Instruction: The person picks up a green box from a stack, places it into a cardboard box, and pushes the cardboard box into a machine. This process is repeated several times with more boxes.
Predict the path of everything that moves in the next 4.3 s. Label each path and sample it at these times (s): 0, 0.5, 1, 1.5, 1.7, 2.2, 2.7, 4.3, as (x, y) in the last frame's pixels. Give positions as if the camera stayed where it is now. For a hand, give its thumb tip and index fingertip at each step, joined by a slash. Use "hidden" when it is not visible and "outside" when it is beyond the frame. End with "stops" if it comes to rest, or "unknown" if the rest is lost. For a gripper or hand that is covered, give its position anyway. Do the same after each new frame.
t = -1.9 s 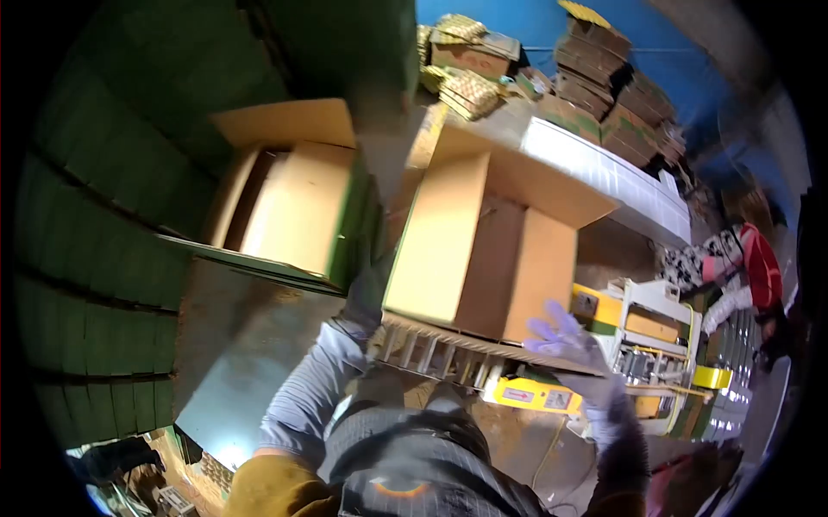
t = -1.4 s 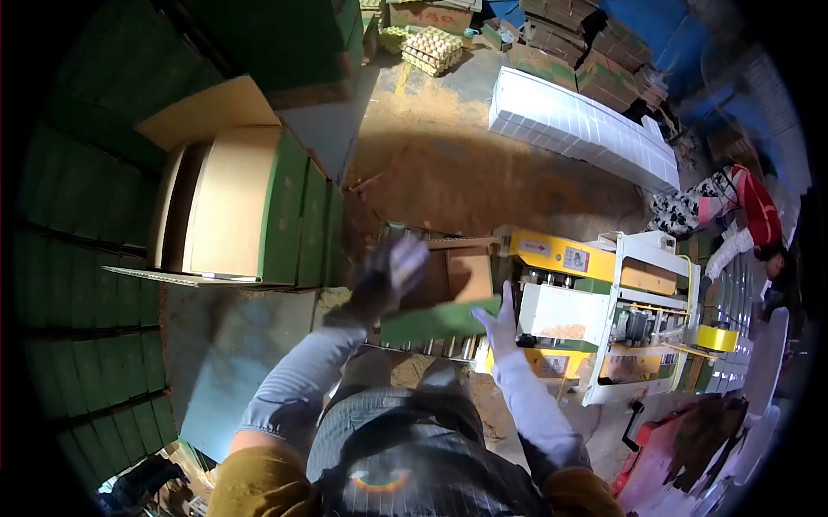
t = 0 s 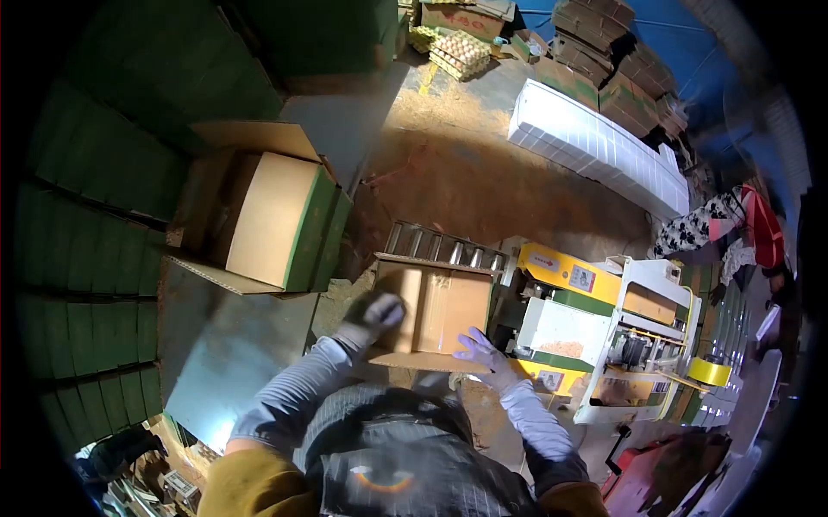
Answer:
green cardboard box: (433, 310) (438, 294) (502, 326) hidden hidden hidden hidden hidden
green cardboard box: (256, 217) (256, 217) (263, 209) (438, 279) (432, 310) (437, 304) (516, 319) hidden
green cardboard box: (331, 243) (331, 243) (331, 243) (331, 243) (331, 243) (331, 243) (254, 254) hidden
left hand: (391, 303)/(389, 290) (399, 293)/(390, 268) (334, 244)/(361, 228) (364, 273)/(381, 275) (397, 311)/(397, 300) (403, 303)/(396, 286) (400, 351)/(408, 342) (253, 206)/(248, 184)
right hand: (468, 367)/(456, 344) (472, 313)/(463, 284) (261, 299)/(249, 265) (473, 366)/(464, 347) (464, 365)/(460, 340) (470, 318)/(460, 293) (325, 320)/(299, 295) (282, 103)/(287, 89)

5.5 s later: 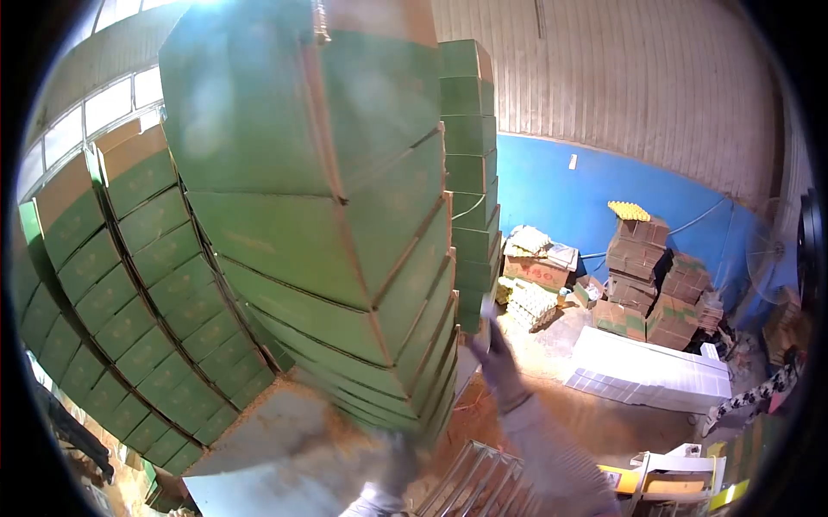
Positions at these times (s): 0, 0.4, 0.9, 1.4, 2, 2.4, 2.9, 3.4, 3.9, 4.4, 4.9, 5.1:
green cardboard box: (310, 110) (198, 177) (578, 368) (485, 495) (504, 493) (545, 487) hidden hidden hidden hidden hidden hidden
green cardboard box: (339, 239) (345, 214) (345, 214) (345, 214) (345, 214) (345, 214) (560, 300) (488, 499) (494, 493) hidden hidden hidden
green cardboard box: (358, 317) (316, 216) (316, 216) (316, 216) (316, 216) (316, 216) (316, 216) (316, 216) (316, 216) (320, 225) (552, 398) (503, 477)
green cardboard box: (375, 364) (365, 279) stops
green cardboard box: (388, 396) (396, 374) (408, 336) stops
green cardboard box: (395, 415) (403, 402) (414, 385) (425, 366) stops
left hand: (397, 436)/(395, 420) (407, 297)/(441, 254) (470, 362)/(498, 359) (460, 489)/(462, 479) (481, 485)/(479, 473) (499, 400)/(507, 380) (418, 293)/(455, 270) (456, 494)/(459, 487) (466, 491)/(466, 478) (467, 366)/(471, 347) (475, 409)/(482, 400) (463, 466)/(463, 459)
right hand: (461, 340)/(479, 306) (262, 54)/outside (649, 448)/(654, 402) outside/(510, 514) (522, 511)/(528, 492) (453, 324)/(480, 254) (647, 346)/(653, 302) outside/(506, 516) (517, 506)/(524, 487) (353, 258)/(370, 195) (592, 468)/(590, 442) (527, 516)/(519, 505)

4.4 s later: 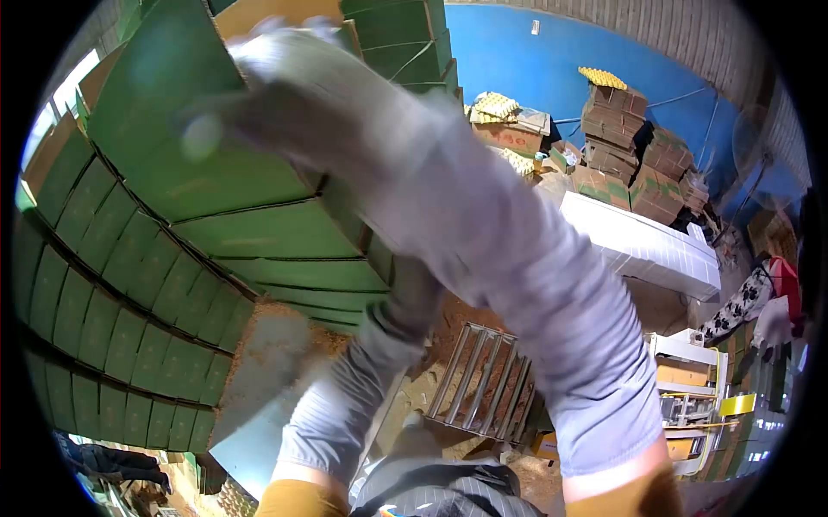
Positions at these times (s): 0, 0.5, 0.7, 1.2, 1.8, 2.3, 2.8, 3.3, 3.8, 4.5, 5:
green cardboard box: (233, 116) (555, 273) (509, 366) (501, 370) hidden hidden hidden hidden hidden hidden hidden
green cardboard box: (278, 230) (278, 230) (278, 230) (278, 230) (306, 168) (545, 322) (506, 376) (541, 382) (562, 378) hidden hidden
green cardboard box: (310, 271) (310, 271) (310, 271) (310, 271) (310, 271) (310, 271) (310, 271) (310, 271) (407, 212) (510, 371) (546, 381)
left hand: (444, 240)/(445, 217) (463, 294)/(471, 280) (463, 358)/(462, 349) (473, 367)/(475, 348) (454, 250)/(455, 226) (462, 308)/(482, 309) (477, 360)/(476, 345) (525, 378)/(525, 364) (422, 271)/(439, 257) (482, 360)/(484, 352) (505, 385)/(507, 374)
right hand: (227, 118)/(252, 37) (612, 362)/(604, 327) (540, 409)/(530, 396) (532, 380)/(545, 357) (302, 209)/(305, 149) (584, 393)/(576, 366) (533, 384)/(557, 365) (524, 372)/(535, 346) (494, 309)/(484, 262) (527, 395)/(555, 376) (532, 386)/(538, 362)

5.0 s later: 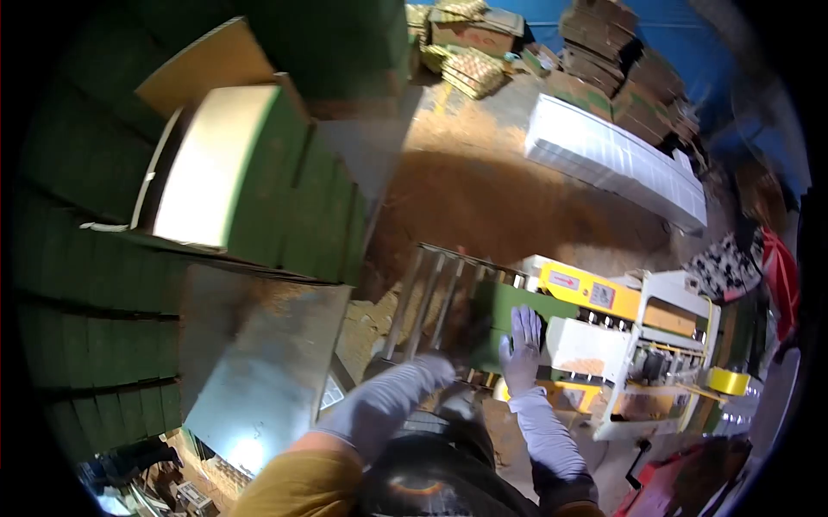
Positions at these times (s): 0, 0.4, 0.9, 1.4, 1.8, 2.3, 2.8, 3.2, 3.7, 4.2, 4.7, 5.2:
green cardboard box: (517, 330) (533, 386) hidden hidden hidden hidden hidden hidden hidden hidden hidden hidden
green cardboard box: (213, 162) (237, 151) (452, 326) (456, 320) (530, 331) hidden hidden hidden hidden hidden hidden hidden
green cardboard box: (308, 207) (308, 207) (308, 207) (308, 207) (308, 207) (434, 265) (463, 316) (489, 320) (525, 349) hidden hidden hidden
green cardboard box: (336, 226) (336, 226) (336, 226) (336, 226) (336, 226) (336, 226) (336, 226) (336, 226) (275, 230) (445, 336) (447, 323) (535, 339)
green cardboard box: (354, 238) (354, 238) (354, 238) (354, 238) (354, 238) (354, 238) (354, 238) (354, 238) (354, 238) (354, 238) (354, 238) (263, 266)
left hand: (468, 325)/(471, 309) (325, 210)/(348, 183) (406, 317)/(406, 304) (407, 322)/(409, 298) (469, 286)/(470, 267) (365, 263)/(385, 253) (428, 287)/(431, 262) (451, 318)/(447, 297) (346, 262)/(369, 249) (402, 339)/(400, 327) (415, 323)/(402, 297) (459, 367)/(463, 353)
right hand: (499, 332)/(507, 302) (209, 268)/(214, 215) (486, 385)/(477, 364) (491, 328)/(498, 299) (392, 304)/(399, 249) (508, 361)/(493, 341) (495, 330)/(528, 307) (507, 340)/(508, 315) (334, 315)/(309, 291) (480, 383)/(477, 356) (481, 340)/(476, 313) (311, 330)/(287, 304)

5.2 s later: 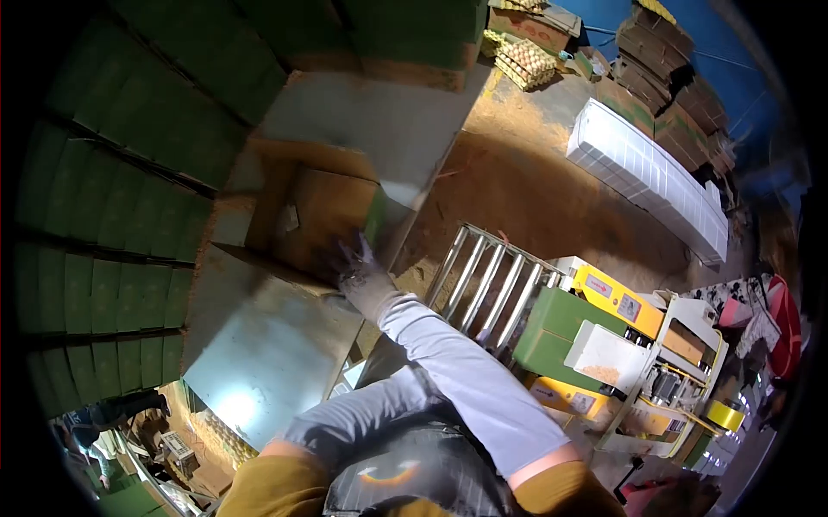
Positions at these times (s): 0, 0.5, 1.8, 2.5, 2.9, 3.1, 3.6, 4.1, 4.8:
green cardboard box: (310, 220) (488, 321) (563, 298) hidden hidden hidden hidden hidden hidden
green cardboard box: hidden hidden hidden outside outside outside (189, 4) stops
stack of green boxes: hidden hidden outside (456, 6) (378, 86) (360, 123) (308, 135) stops
left hand: (490, 355)/(493, 341) (442, 327)/(441, 322) (452, 249)/(460, 236) (378, 48)/(362, 40) (290, 145)/(302, 136) (285, 187)/(303, 170) (290, 403)/(359, 284) unknown
right hand: (345, 296)/(324, 265) (510, 381)/(501, 366) (531, 64)/(519, 67) (510, 38)/(501, 37) (451, 149)/(451, 134) (444, 159)/(434, 139) unknown

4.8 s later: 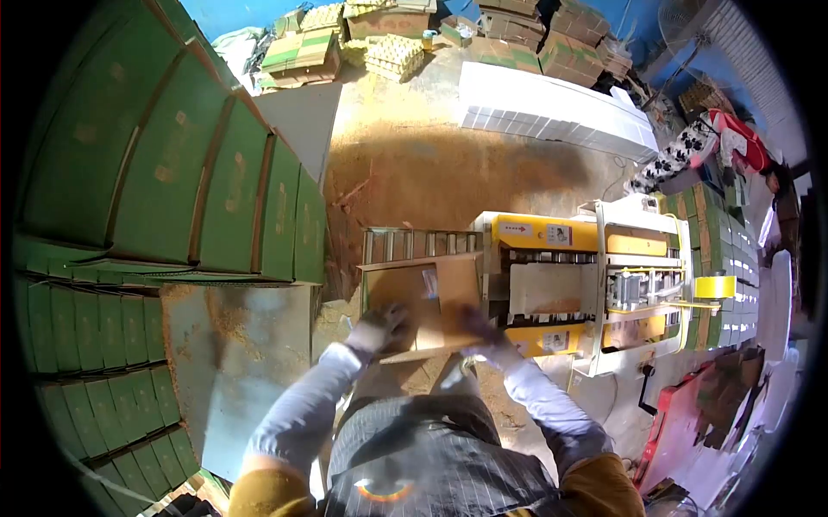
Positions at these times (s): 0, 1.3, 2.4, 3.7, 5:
green cardboard box: hidden hidden hidden (424, 296) outside
green cardboard box: (80, 136) (80, 136) (80, 136) (80, 136) (180, 64)

